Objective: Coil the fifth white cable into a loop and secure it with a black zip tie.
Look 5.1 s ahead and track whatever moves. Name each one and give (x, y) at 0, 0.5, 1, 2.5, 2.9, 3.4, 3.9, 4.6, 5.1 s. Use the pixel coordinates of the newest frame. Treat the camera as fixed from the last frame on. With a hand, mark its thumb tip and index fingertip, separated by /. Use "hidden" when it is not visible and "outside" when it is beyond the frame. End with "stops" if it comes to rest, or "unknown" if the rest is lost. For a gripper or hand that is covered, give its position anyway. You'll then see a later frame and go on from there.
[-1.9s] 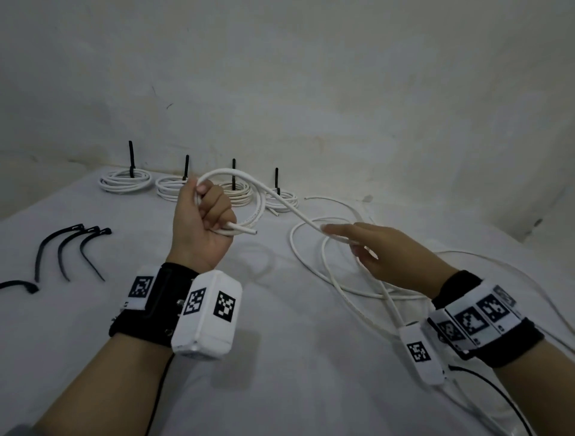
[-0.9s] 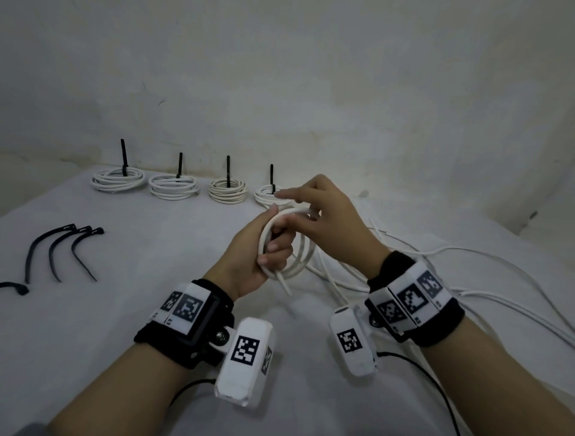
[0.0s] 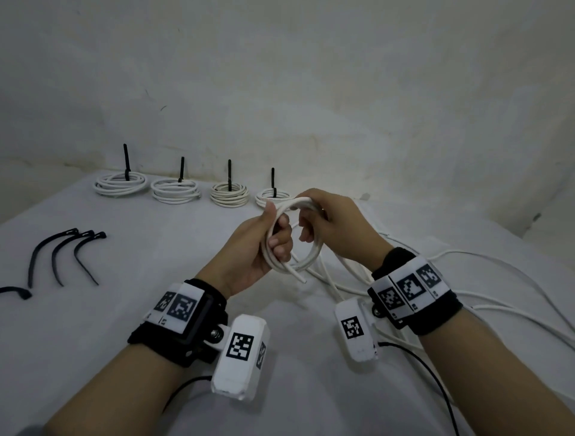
white cable (fifth): (293, 236) (241, 202) (248, 210) (257, 206) (245, 200) (221, 190) (251, 218) (294, 243) (261, 215)
left hand: (269, 199)/(282, 226) (205, 174)/(215, 195) (213, 182)/(221, 203) (232, 175)/(237, 192) (210, 169)/(220, 188) (174, 161)/(197, 178) (252, 186)/(263, 202) (278, 196)/(285, 228) (235, 182)/(238, 201)
right hand: (305, 209)/(294, 211) (374, 243)/(372, 248) (394, 201)/(394, 205) (328, 231)/(325, 235) (345, 186)/(346, 179) (328, 220)/(323, 219) (299, 256)/(284, 254) (310, 193)/(319, 196) (359, 182)/(358, 177)

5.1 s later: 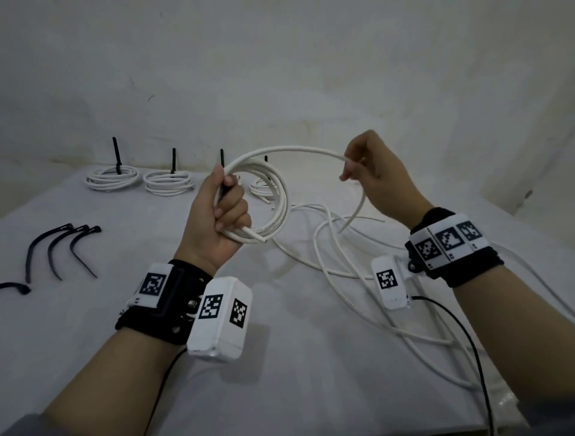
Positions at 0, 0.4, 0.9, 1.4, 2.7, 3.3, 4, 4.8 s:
white cable (fifth): (254, 200) (243, 193) (241, 190) (294, 245) (264, 228) (262, 222) (236, 235) (238, 240)
left hand: (226, 166)/(231, 185) (200, 159)/(215, 178) (205, 156)/(224, 175) (291, 193)/(302, 225) (261, 193)/(247, 211) (252, 178)/(241, 200) (239, 186)/(237, 218) (15, 282)/outside
right hand: (350, 162)/(349, 158) (340, 196)/(332, 184) (338, 214)/(303, 220) (294, 228)/(304, 222) (268, 182)/(259, 191) (269, 167)/(271, 205) (251, 189)/(261, 225) (255, 196)/(262, 228)

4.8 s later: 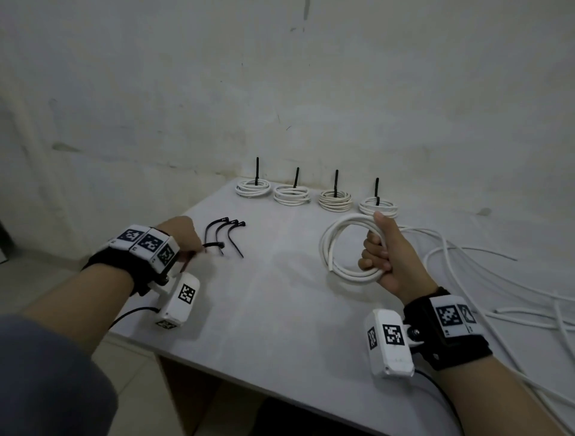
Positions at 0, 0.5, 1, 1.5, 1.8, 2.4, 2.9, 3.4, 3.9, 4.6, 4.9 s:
white cable (fifth): (354, 248) (370, 233) (369, 233) (374, 236) (367, 240) (369, 236) (372, 251) (376, 261) (374, 270) (366, 270) (365, 273)
black zip tie: (203, 246) (354, 238) (361, 232) (366, 215) (371, 207) (400, 191) (388, 210) (389, 216) (394, 219) (387, 234) (386, 236)
left hand: (200, 251)/(190, 251) (345, 247)/(342, 251) (360, 221)/(363, 225) (363, 227)/(368, 222) (363, 222)/(370, 220) (387, 190)/(376, 198) (379, 200)/(367, 208) (387, 206)/(381, 222) (387, 224)/(382, 237) (381, 235)/(376, 249) (377, 238)/(375, 254)
right hand: (375, 212)/(378, 241) (376, 209)/(374, 230) (376, 209)/(368, 214) (380, 210)/(371, 218) (380, 211)/(363, 218) (378, 213)/(367, 216) (388, 210)/(366, 218) (389, 219)/(371, 223) (395, 219)/(388, 212) (392, 228)/(382, 223) (392, 229)/(383, 222)

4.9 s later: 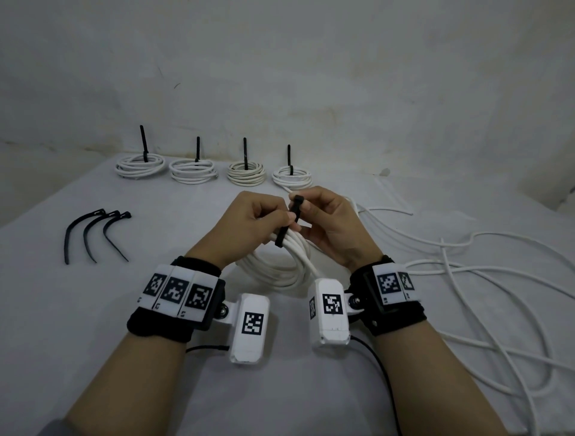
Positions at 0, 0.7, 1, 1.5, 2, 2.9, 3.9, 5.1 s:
white cable (fifth): (279, 257) (278, 252) (275, 255) (276, 258) (280, 257) (282, 254) (279, 253) (269, 221)
black zip tie: (289, 219) (270, 201) (270, 202) (273, 206) (272, 205) (285, 201) (281, 207) (254, 171)
left hand: (289, 214)/(288, 232) (269, 192)/(280, 213) (267, 195)/(276, 218) (274, 198)/(280, 221) (273, 196)/(283, 220) (285, 197)/(290, 215) (290, 193)/(288, 201) (260, 170)/(255, 179)
right hand: (303, 203)/(293, 196) (294, 194)/(294, 186) (286, 199)/(289, 193) (286, 202)/(288, 194) (289, 200)/(292, 192) (291, 192)/(290, 190) (294, 185)/(319, 161) (283, 181)/(286, 181)

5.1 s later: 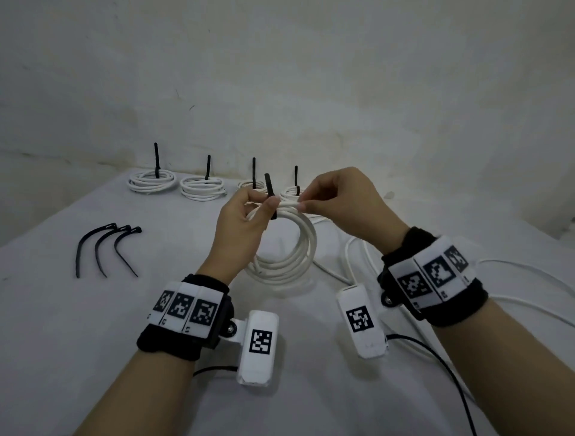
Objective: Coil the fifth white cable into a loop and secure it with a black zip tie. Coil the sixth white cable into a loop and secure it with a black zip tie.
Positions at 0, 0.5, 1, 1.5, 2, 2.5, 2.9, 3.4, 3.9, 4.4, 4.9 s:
white cable (fifth): (280, 243) (282, 237) (288, 234) (297, 224) (277, 228) (172, 185) (139, 198) (137, 202) (135, 204) stops
black zip tie: (271, 196) (264, 189) (278, 186) (298, 178) (295, 170) (171, 150) (140, 171) (135, 176) (141, 178) stops
white cable (sixth): (418, 328) (418, 328) (418, 328) (418, 328) (418, 328) (418, 328) (418, 328) (418, 328) (418, 328) (517, 320) outside
left hand: (274, 193)/(269, 201) (257, 182)/(267, 200) (263, 193)/(288, 202) (283, 210)/(294, 185) (259, 193)/(276, 186) (153, 175)/(170, 178) (118, 187)/(123, 188) (164, 212)/(140, 199) (204, 185)/(204, 183) (351, 235)/(355, 239) (463, 293)/(479, 286)
right hand: (295, 204)/(299, 204) (288, 218)/(297, 215) (301, 212)/(307, 191) (288, 202)/(288, 206) (285, 196)/(279, 209) (269, 226)/(263, 227) (263, 247)/(256, 245) (263, 243)/(258, 242) (270, 228)/(262, 229) (426, 271)/(443, 283) (500, 326)/(504, 336)

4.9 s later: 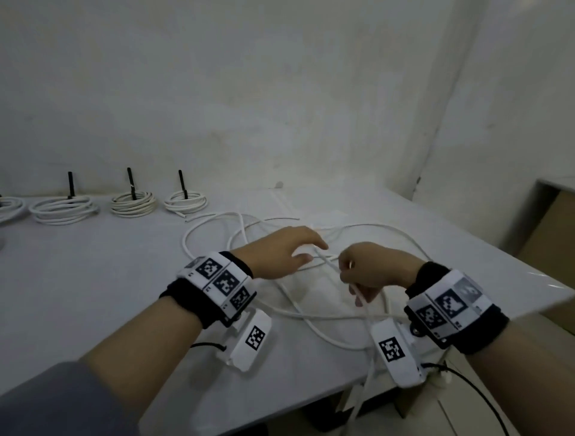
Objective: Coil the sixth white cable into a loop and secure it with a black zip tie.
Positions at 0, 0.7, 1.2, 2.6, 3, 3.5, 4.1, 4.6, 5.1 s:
white cable (sixth): (355, 288) (228, 110) (107, 163) (98, 167) (79, 190) (91, 189) (115, 199) (97, 197) (86, 203)
left hand: (312, 256)/(325, 247) (112, 153)/(118, 180) (7, 130)/(16, 131) (10, 160)/(10, 175) (84, 172)/(96, 185) (86, 177)/(82, 194) (129, 185)/(123, 203) (82, 191)/(85, 206) (59, 175)/(76, 186)
right hand: (342, 275)/(345, 282) (258, 121)/(249, 132) (164, 181)/(147, 175) (179, 210)/(173, 201) (112, 208)/(90, 222) (140, 189)/(135, 190) (134, 172)/(149, 188) (167, 220)/(150, 222) (182, 234)/(147, 241)

